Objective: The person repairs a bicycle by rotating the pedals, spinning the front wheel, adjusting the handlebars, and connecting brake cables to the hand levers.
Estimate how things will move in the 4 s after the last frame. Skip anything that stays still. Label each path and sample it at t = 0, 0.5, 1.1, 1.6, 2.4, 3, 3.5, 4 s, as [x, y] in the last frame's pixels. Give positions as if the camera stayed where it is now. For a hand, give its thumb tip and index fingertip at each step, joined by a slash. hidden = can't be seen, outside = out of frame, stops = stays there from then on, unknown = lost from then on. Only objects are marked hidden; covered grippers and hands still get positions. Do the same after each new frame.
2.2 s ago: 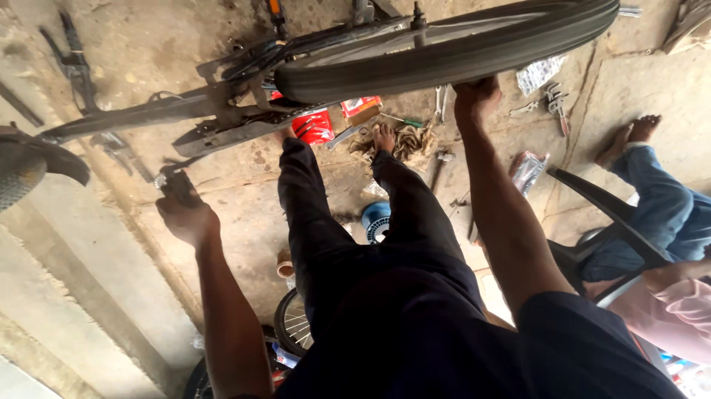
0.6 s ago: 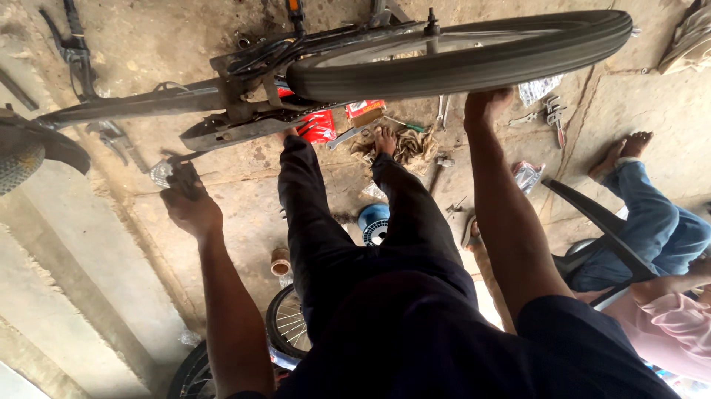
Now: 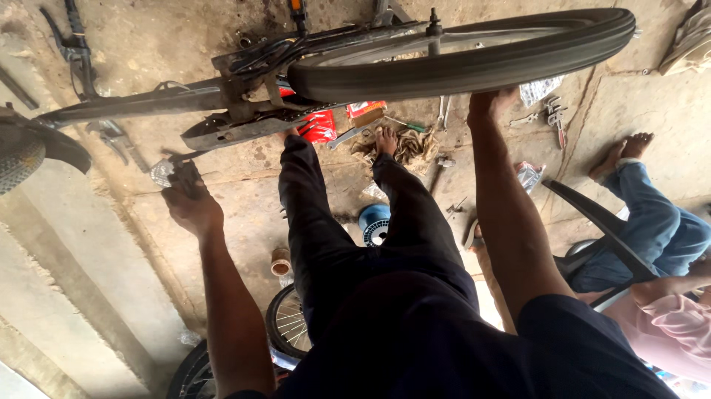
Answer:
black bicycle with camouflage saddle: [247, 91] [242, 91] [242, 96] [220, 94] [207, 120] [212, 113] [176, 103] outside
small oil bottle with red nozzle: hidden [489, 129] [439, 185] [401, 198] [417, 47] [477, 25] outside outside
left hand: [195, 179]/[179, 180] [234, 141]/[235, 132] [310, 146]/[295, 130] [208, 189]/[187, 187] [210, 187]/[190, 187] [207, 189]/[185, 187] [191, 182]/[163, 167] outside
right hand: [505, 62]/[503, 67] [491, 132]/[504, 121] [442, 190]/[441, 175] [412, 206]/[412, 182] [398, 70]/[426, 47] [447, 37]/[488, 12] outside [119, 19]/outside

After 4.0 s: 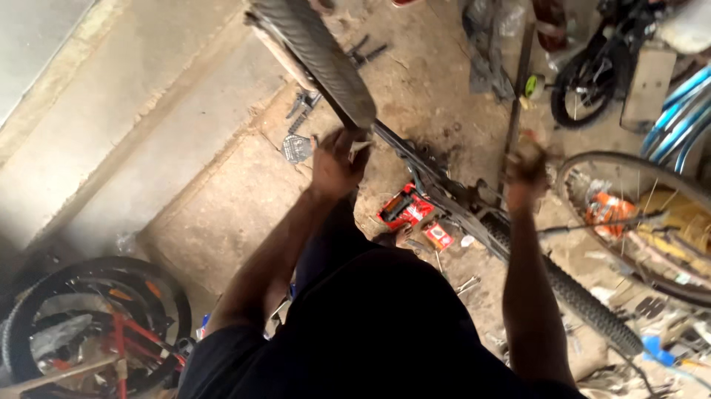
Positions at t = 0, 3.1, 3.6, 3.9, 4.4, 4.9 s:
black bicycle with camouflage saddle: [417, 168] hidden [383, 156] [409, 166] [435, 175] [439, 178]
small oil bottle with red nozzle: [527, 149] [273, 41] [308, 165] [342, 255] [426, 325] hidden
right hand: [517, 161]/[538, 140] [256, 37]/[266, 20] [297, 170]/[320, 167] [346, 252]/[352, 253] [409, 348]/[424, 363] [420, 347]/[429, 350]

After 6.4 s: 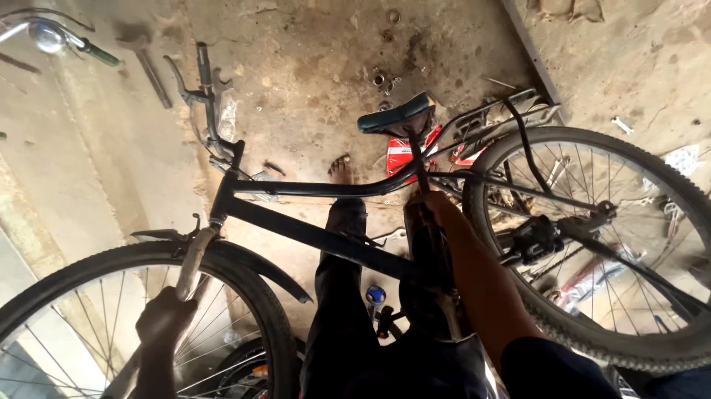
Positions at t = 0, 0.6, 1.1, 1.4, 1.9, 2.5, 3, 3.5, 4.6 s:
black bicycle with camouflage saddle: [361, 227] [362, 173] [400, 191] [408, 181] [415, 189] [421, 275] outside outside [624, 324]
left hand: [189, 299]/[177, 300] [170, 254]/[161, 257] [215, 205]/[206, 200] [303, 214]/[305, 212] outside outside outside outside [521, 259]/[518, 242]
right hand: [409, 195]/[410, 196] [479, 163]/[484, 163] [478, 166]/[483, 161] [489, 172]/[491, 165] [502, 180]/[498, 174] [423, 306]/[418, 294] outside outside outside

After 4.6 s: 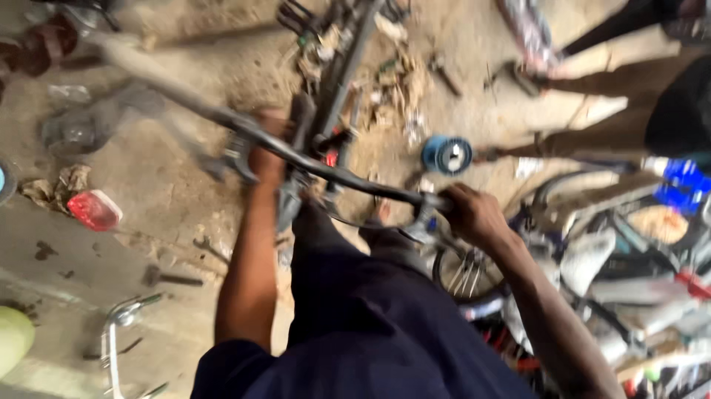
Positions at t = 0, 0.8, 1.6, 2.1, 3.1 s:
black bicycle with camouflage saddle: [339, 72] [286, 75] [360, 39] [310, 70] [342, 12]
left hand: [280, 118]/[281, 114] [209, 204]/[167, 202] [305, 225]/[278, 203] [250, 235]/[232, 243] outside
right hand: [442, 203]/[441, 194] [413, 189]/[411, 187] [490, 37]/[486, 34] unknown

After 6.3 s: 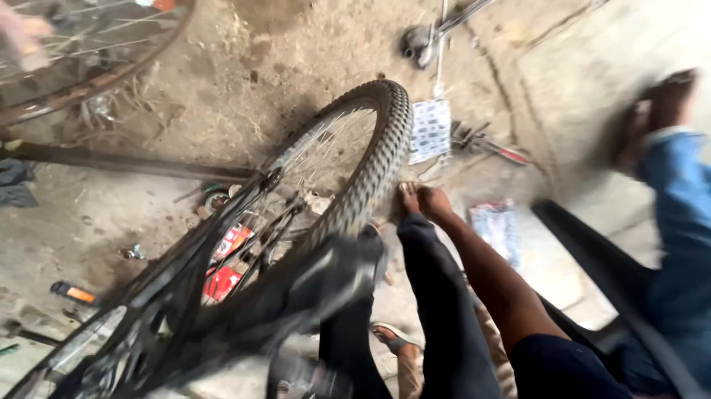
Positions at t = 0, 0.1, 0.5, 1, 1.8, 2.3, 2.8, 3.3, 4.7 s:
black bicycle with camouflage saddle: hidden [138, 371] outside outside outside outside outside outside outside
right hand: [414, 196]/[418, 197] [440, 222]/[442, 220] [542, 245]/[519, 209] [207, 306]/[214, 299] [201, 304]/[202, 299] [210, 311]/[199, 307] [65, 373]/[77, 358] [236, 290]/[238, 288] [221, 326]/[224, 304]

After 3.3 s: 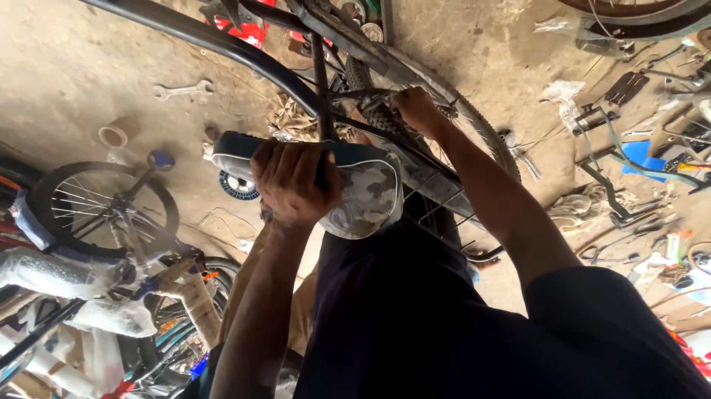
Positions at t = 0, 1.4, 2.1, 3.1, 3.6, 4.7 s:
black bicycle with camouflage saddle: [278, 55] [276, 54] [284, 32] [278, 44] [316, 53] [310, 79]
left hand: [328, 149]/[321, 152] [335, 157]/[331, 157] [353, 125]/[341, 120] outside [150, 34]/outside outside
right hand: [397, 108]/[396, 108] [389, 116]/[401, 110] [431, 133]/[428, 124] [455, 132]/[460, 137] [488, 179]/[495, 175] [385, 166]/[385, 158]

